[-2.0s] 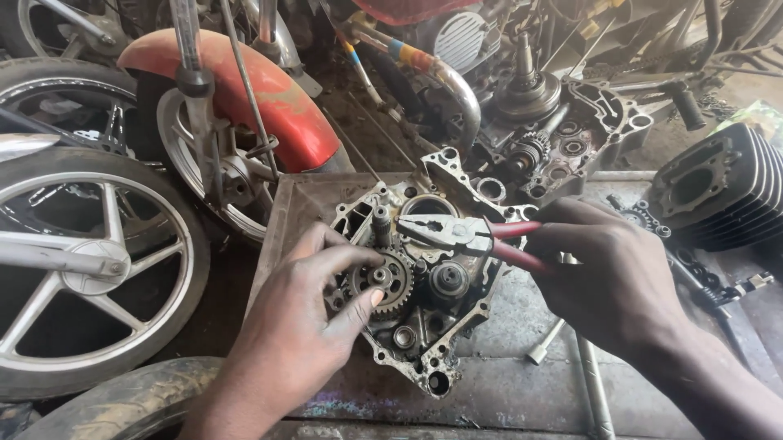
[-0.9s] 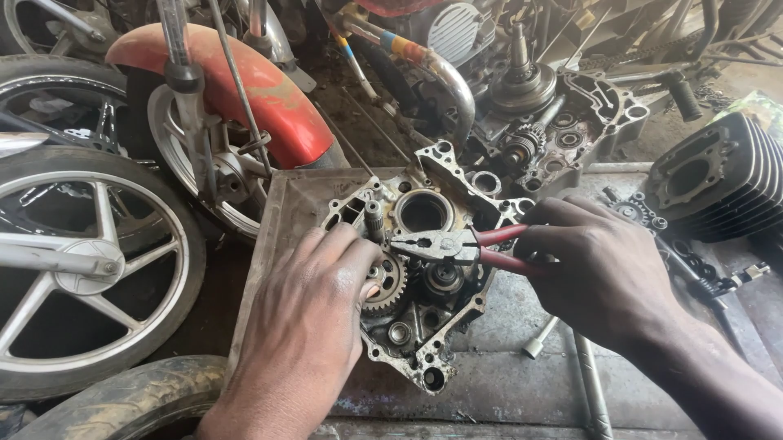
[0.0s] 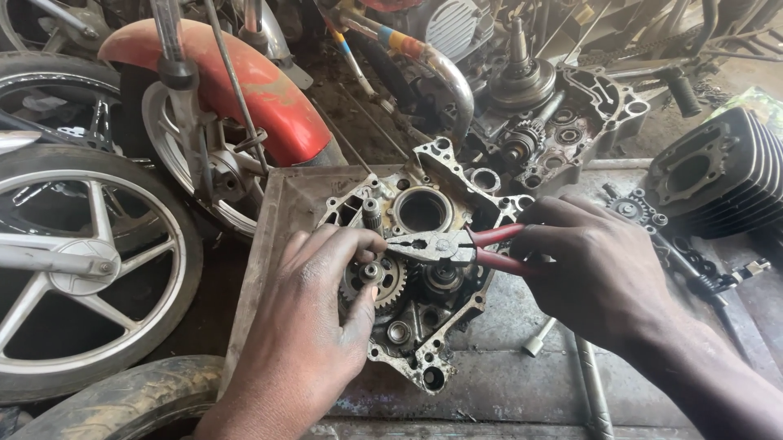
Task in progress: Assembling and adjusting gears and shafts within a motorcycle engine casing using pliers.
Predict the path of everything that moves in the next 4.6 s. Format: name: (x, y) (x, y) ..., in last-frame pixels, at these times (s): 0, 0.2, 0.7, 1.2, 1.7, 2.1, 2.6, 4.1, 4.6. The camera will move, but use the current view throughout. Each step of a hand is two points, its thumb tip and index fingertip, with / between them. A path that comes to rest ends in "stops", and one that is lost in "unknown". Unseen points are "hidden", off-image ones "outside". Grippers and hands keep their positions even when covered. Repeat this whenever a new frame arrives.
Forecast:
red-handled pliers: (456, 247) (456, 247) (459, 240) (452, 251) (459, 249) (476, 248) (467, 254) (458, 277) (457, 277)
left hand: (370, 292)/(382, 258) (368, 293)/(377, 270) (410, 285)/(364, 235) (421, 304)/(352, 202) (418, 299)/(361, 216) (417, 303)/(359, 220) (419, 301)/(359, 217) (413, 298)/(363, 227) (413, 298)/(364, 229)
right hand: (484, 258)/(506, 267) (483, 258)/(504, 262) (487, 255)/(526, 269) (484, 262)/(473, 254) (578, 258)/(504, 227) (555, 258)/(526, 226) (583, 264)/(526, 240) (508, 316)/(496, 290) (488, 314)/(522, 319)

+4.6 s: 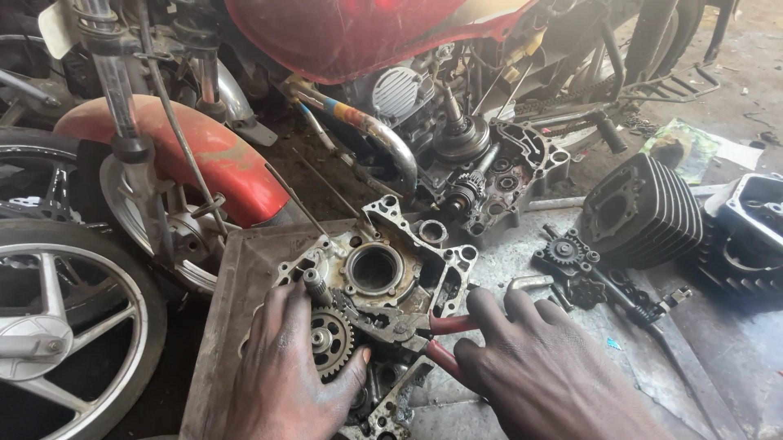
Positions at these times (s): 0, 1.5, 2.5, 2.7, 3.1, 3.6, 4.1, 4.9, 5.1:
red-handled pliers: (407, 330) (408, 329) (419, 322) (417, 316) (417, 311) (409, 315) stops
left hand: (368, 354)/(316, 288) (368, 353)/(321, 302) (370, 351)/(313, 282) (370, 349)/(311, 283) (374, 353)/(314, 281) (372, 354)/(311, 277) (363, 362)/(317, 279) (363, 361)/(317, 269) (364, 362)/(317, 277)
right hand: (437, 366)/(473, 366) (437, 364)/(439, 337) (515, 355)/(436, 317) (507, 347)/(438, 308) (488, 327)/(440, 287) (478, 316)/(411, 305) (491, 324)/(419, 304) (504, 327)/(413, 290) (506, 309)/(409, 289)

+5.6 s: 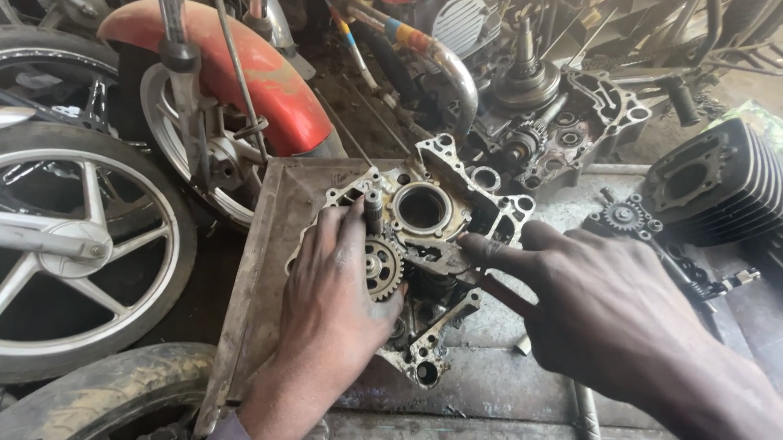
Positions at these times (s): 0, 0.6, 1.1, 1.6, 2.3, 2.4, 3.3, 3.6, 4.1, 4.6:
red-handled pliers: (449, 259) (462, 260) (451, 264) (453, 267) (492, 242) (499, 234) (492, 250) (489, 251) (502, 239) (483, 253)
left hand: (402, 295)/(366, 203) (416, 285)/(361, 199) (412, 295)/(363, 195) (404, 304)/(366, 199) (406, 298)/(367, 201) (405, 299)/(367, 202) (412, 276)/(364, 204) (370, 211)/(387, 178) (400, 137)/(410, 201) (386, 227)/(387, 185)
right hand: (551, 290)/(464, 241) (510, 296)/(535, 256) (513, 324)/(466, 245) (534, 337)/(466, 247) (545, 321)/(503, 314) (550, 322)/(514, 274) (516, 296)/(541, 313) (512, 291)/(545, 312) (530, 307)/(541, 309) (518, 319)/(529, 318)

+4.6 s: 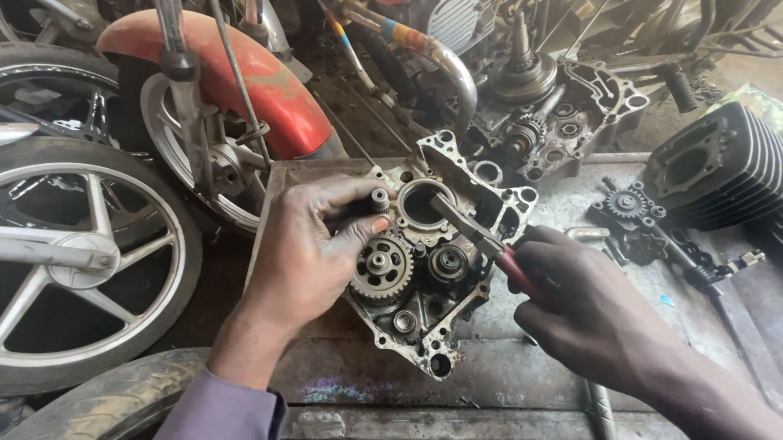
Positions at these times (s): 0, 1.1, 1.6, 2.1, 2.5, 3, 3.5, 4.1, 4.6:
red-handled pliers: (489, 246) (472, 248) (462, 254) (462, 254) (475, 253) (472, 239) (470, 225) (468, 223) (465, 239)
left hand: (393, 224)/(393, 181) (383, 207)/(407, 172) (402, 204)/(421, 193) (403, 205)/(421, 198) (427, 240)/(423, 226) (422, 235)/(421, 232) (429, 240)/(422, 228) (411, 220)/(424, 218) (399, 207)/(410, 221)
right hand: (526, 309)/(538, 308) (593, 296)/(497, 257) (498, 283)/(463, 242) (526, 281)/(470, 237) (505, 287)/(500, 248) (558, 265)/(560, 240) (626, 175)/(623, 135) (596, 130)/(579, 129) (616, 181)/(610, 189)

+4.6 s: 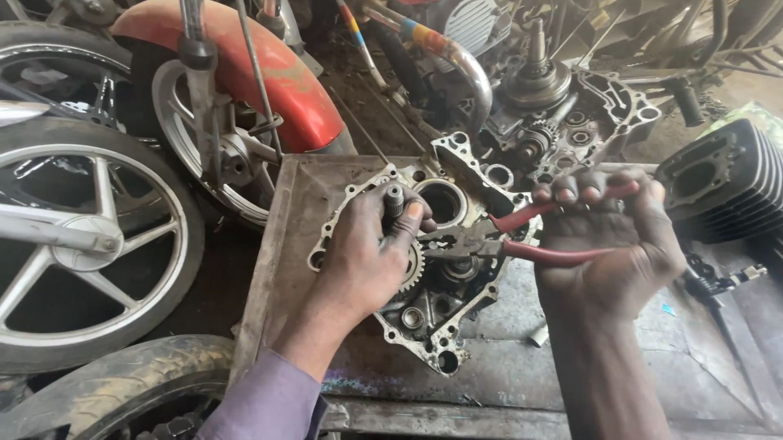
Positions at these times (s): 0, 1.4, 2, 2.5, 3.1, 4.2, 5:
red-handled pliers: (482, 238) (481, 249) (476, 251) (473, 253) (468, 258) stops
left hand: (417, 205)/(428, 219) (446, 235)/(435, 223) (433, 237)/(432, 225) (410, 226)/(431, 224) (413, 222)/(433, 223) (426, 207)/(399, 183) (427, 201)/(415, 194)
right hand: (636, 188)/(629, 196) (637, 249)/(627, 250) (538, 313)/(516, 210) (525, 277)/(479, 225) (565, 301)/(484, 241) (576, 318)/(488, 238) (546, 324)/(492, 245)

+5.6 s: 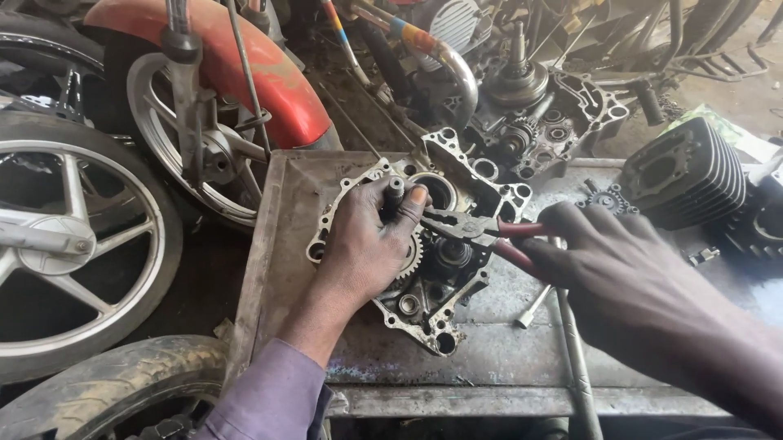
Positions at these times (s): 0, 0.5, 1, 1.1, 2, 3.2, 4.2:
left hand: (423, 186)/(409, 219) (425, 185)/(425, 211) (424, 183)/(421, 218) (425, 184)/(422, 213) (426, 184)/(420, 205) (433, 183)/(398, 170) (417, 170)/(439, 182)
right hand: (580, 274)/(496, 227) (588, 283)/(500, 238) (582, 300)/(527, 240) (577, 288)/(532, 245) (570, 268)/(485, 221) (587, 285)/(493, 228) (577, 275)/(540, 239)

